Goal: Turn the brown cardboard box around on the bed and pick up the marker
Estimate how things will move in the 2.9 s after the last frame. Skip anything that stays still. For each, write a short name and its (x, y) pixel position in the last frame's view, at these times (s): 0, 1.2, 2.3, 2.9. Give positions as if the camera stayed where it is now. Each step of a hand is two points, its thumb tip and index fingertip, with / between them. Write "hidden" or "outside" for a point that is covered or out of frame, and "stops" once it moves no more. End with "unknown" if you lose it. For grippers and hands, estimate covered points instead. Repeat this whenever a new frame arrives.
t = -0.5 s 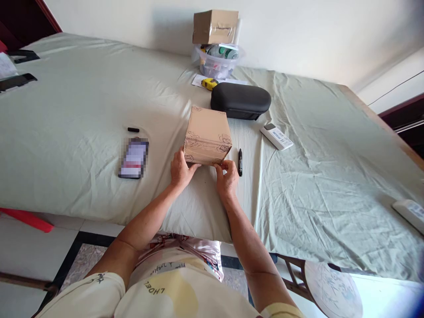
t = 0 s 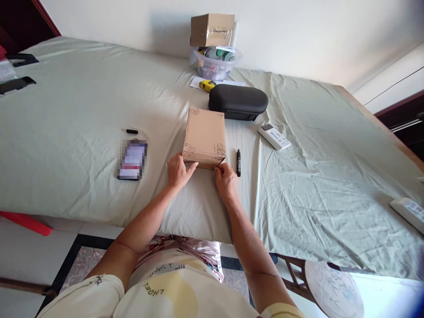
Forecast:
black marker pen: (238, 163) (238, 158) (213, 161) (204, 170)
left hand: (195, 162)/(184, 156) (188, 153)/(181, 137) (193, 149)/(196, 141) (194, 155)/(193, 140)
right hand: (217, 168)/(217, 170) (228, 161)/(227, 166) (206, 181)/(213, 153) (197, 174)/(196, 163)

